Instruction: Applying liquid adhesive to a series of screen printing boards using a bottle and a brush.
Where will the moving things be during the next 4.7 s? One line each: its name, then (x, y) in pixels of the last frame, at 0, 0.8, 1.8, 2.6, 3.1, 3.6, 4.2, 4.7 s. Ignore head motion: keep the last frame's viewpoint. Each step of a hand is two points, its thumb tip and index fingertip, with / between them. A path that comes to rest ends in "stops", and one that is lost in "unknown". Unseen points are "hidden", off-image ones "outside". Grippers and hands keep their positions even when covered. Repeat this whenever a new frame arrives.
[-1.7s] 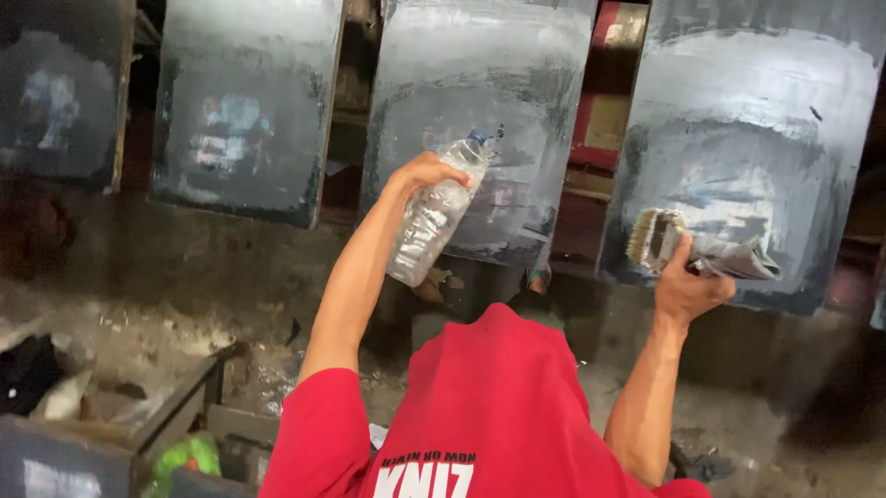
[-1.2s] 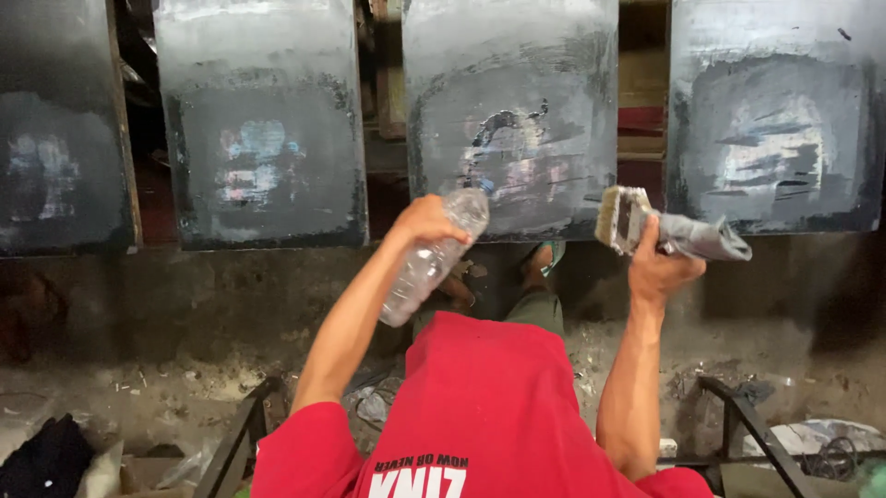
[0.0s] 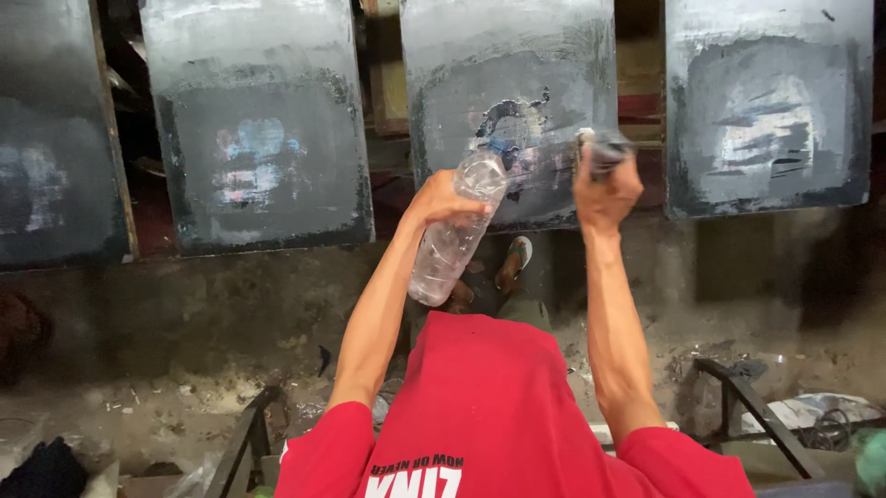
clear plastic bottle with blue cap: (458, 230) (396, 272) (383, 273) (376, 277) (335, 285) (302, 229) (239, 218) (268, 267)
wide brush with cloth-wrapped handle: (599, 155) (424, 128) (544, 111) (426, 233) (508, 138) (475, 184) (399, 192) (418, 223)
left hand: (492, 212)/(475, 194) (413, 285)/(398, 246) (401, 286)/(387, 249) (392, 284)/(374, 250) (349, 283)/(333, 263) (296, 186)/(310, 181) (238, 168)/(251, 173) (294, 226)/(301, 228)
right hand: (588, 150)/(597, 150) (428, 124)/(426, 120) (536, 120)/(547, 127) (426, 230)/(427, 225) (512, 154)/(512, 145) (464, 179)/(486, 177) (387, 185)/(402, 188) (406, 212)/(427, 211)

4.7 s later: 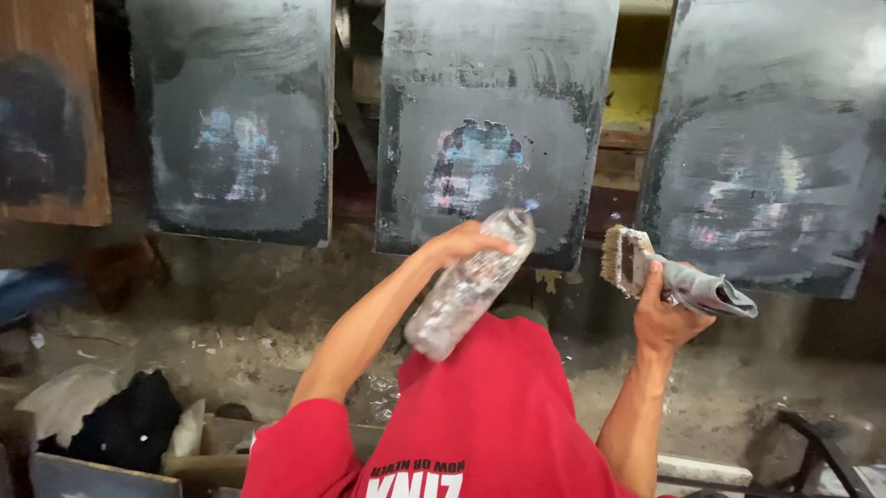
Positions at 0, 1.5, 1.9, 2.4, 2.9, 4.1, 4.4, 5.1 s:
clear plastic bottle with blue cap: (471, 282) (346, 299) (339, 308) (344, 325) (344, 336) (348, 286) (381, 270) (377, 258)
wide brush with cloth-wrapped handle: (670, 277) (578, 91) (472, 104) (373, 188) (409, 221) (507, 145) (525, 103) (551, 141)
left hand: (514, 249)/(502, 245) (357, 318)/(347, 280) (352, 326)/(342, 286) (355, 345)/(354, 304) (352, 357)/(355, 312) (361, 298)/(346, 262) (390, 280)/(370, 244) (386, 286)/(372, 236)
right hand: (653, 261)/(686, 268) (554, 70)/(575, 74) (472, 89)/(477, 111) (378, 182)/(385, 180) (410, 224)/(410, 223) (494, 139)/(493, 146) (524, 98)/(542, 107) (542, 148)/(552, 147)

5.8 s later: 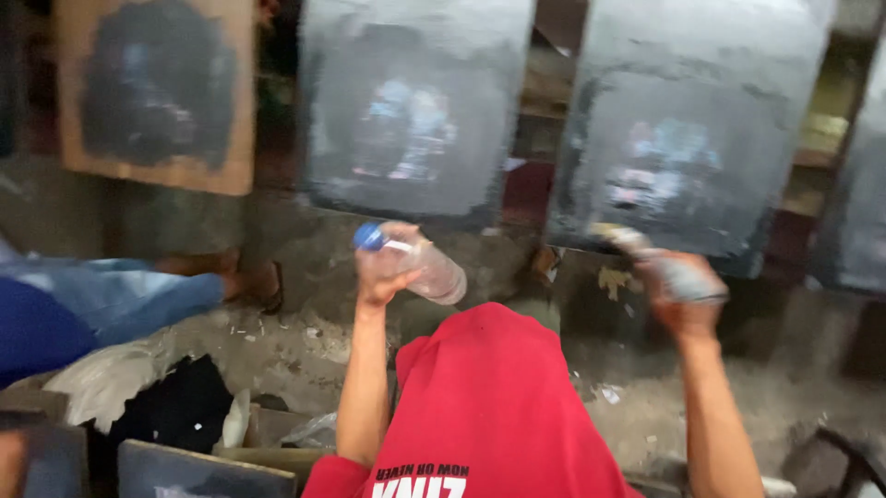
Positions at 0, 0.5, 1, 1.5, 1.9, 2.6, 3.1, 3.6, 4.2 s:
clear plastic bottle with blue cap: (413, 264) (427, 214) (381, 176) (390, 251) (423, 217) (343, 210) (233, 231) (187, 223) (200, 225)
wide brush with cloth-wrapped handle: (659, 263) (654, 267) (623, 242) (586, 197) (574, 199) (506, 151) (320, 137) (302, 47) (261, 71)
left hand: (421, 274)/(406, 235) (419, 162)/(438, 158) (370, 118)/(389, 127) (406, 202)/(415, 207) (438, 168)/(439, 166) (366, 202)/(360, 179) (241, 249)/(248, 207) (192, 241)/(203, 204) (207, 241)/(219, 202)
right hand: (654, 261)/(657, 263) (646, 249)/(662, 272) (613, 230)/(626, 243) (570, 189)/(585, 191) (558, 187)/(578, 216) (497, 146)/(504, 158) (333, 146)/(333, 141) (300, 38)/(312, 38) (266, 67)/(261, 63)

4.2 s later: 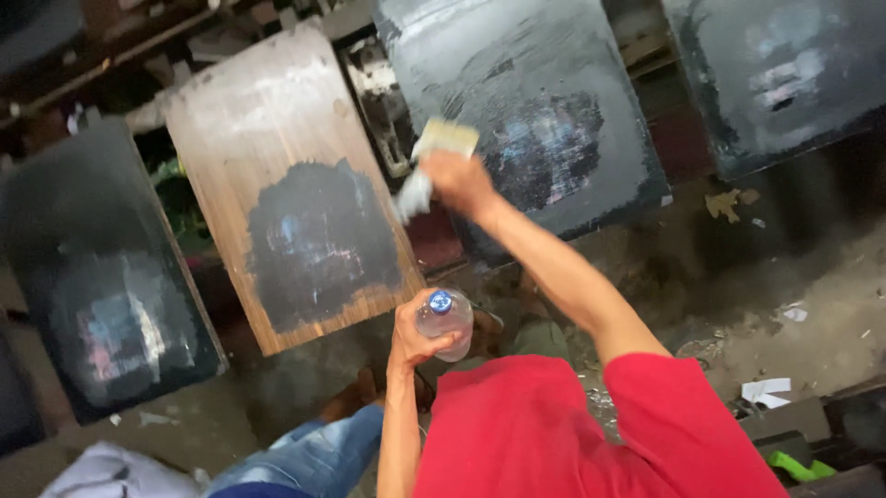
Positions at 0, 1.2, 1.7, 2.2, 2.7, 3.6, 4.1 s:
clear plastic bottle with blue cap: (446, 322) (473, 304) (480, 308) (477, 306) (440, 309) (393, 333) (368, 338)
wide brush with cloth-wrapped handle: (432, 166) (641, 76) (624, 105) (646, 182) (669, 169) (506, 124) (670, 148)
left hand: (461, 332)/(447, 295) (485, 308)/(470, 278) (498, 320)/(475, 290) (495, 315)/(482, 285) (457, 316)/(445, 290) (382, 327)/(382, 297) (364, 322)/(360, 295)
right hand: (436, 160)/(427, 160) (618, 72)/(631, 74) (610, 109)/(623, 112) (641, 184)/(646, 187) (643, 169)/(655, 176) (504, 122)/(495, 120) (654, 140)/(686, 140)

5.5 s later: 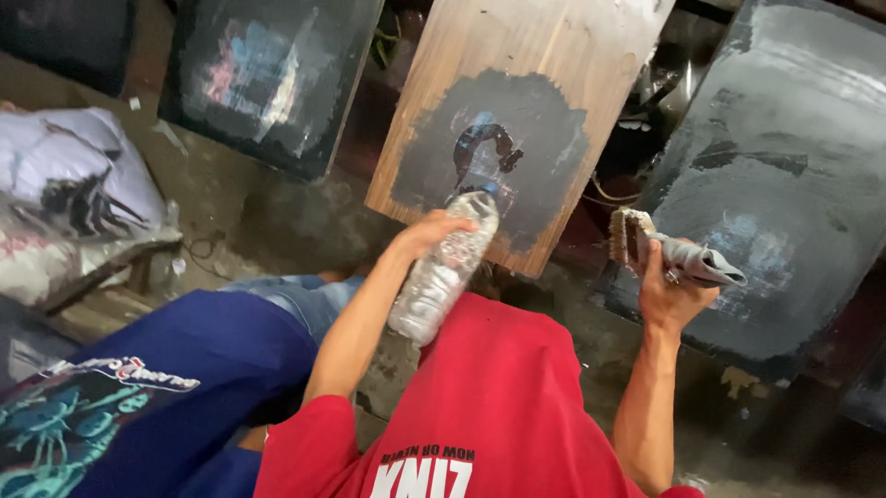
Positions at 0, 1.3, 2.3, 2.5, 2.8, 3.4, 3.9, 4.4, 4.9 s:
clear plastic bottle with blue cap: (446, 266) (336, 172) (59, 7) outside outside (131, 7) (104, 6) outside (118, 6)
wide brush with cloth-wrapped handle: (669, 252) (588, 198) (421, 71) (544, 96) (449, 78) (420, 123) (472, 183) (542, 267) (445, 221)
left hand: (478, 227)/(472, 227) (341, 197)/(352, 142) (49, 22)/outside (69, 15)/outside (91, 4)/outside (106, 25)/outside (91, 26)/outside (74, 9)/outside (105, 12)/outside
right hand: (658, 242)/(669, 253) (576, 188)/(586, 196) (428, 68)/(436, 66) (537, 82)/(544, 100) (451, 80)/(446, 81) (414, 123)/(423, 116) (467, 173)/(477, 179) (538, 248)/(540, 275) (441, 211)/(439, 215)

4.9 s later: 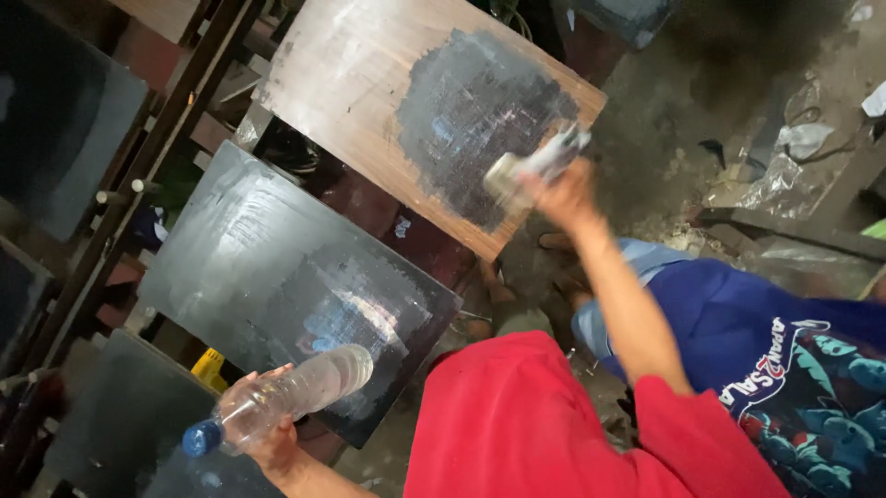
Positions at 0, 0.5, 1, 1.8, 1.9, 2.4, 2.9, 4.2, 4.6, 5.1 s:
clear plastic bottle with blue cap: (284, 397) (295, 397) (297, 392) (305, 405) (303, 406) (299, 462) (293, 465) (339, 365) (393, 391) (350, 357)
wide brush with cloth-wrapped handle: (534, 166) (429, 44) (519, 13) (477, 218) (470, 249) (426, 163) hidden (536, 380) (516, 385) (536, 384)
left hand: (287, 408)/(249, 381) (301, 415)/(256, 392) (302, 402)/(261, 380) (308, 425)/(272, 390) (307, 430)/(269, 395) (297, 487)/(265, 444) (291, 491)/(260, 455) (313, 328)/(334, 322) (377, 352)/(393, 347) (326, 322)/(346, 316)
right hand: (523, 168)/(527, 171) (406, 48)/(416, 48) (500, 26)/(504, 27) (477, 224)/(474, 216) (479, 247)/(470, 237) (428, 171)/(421, 150) unknown

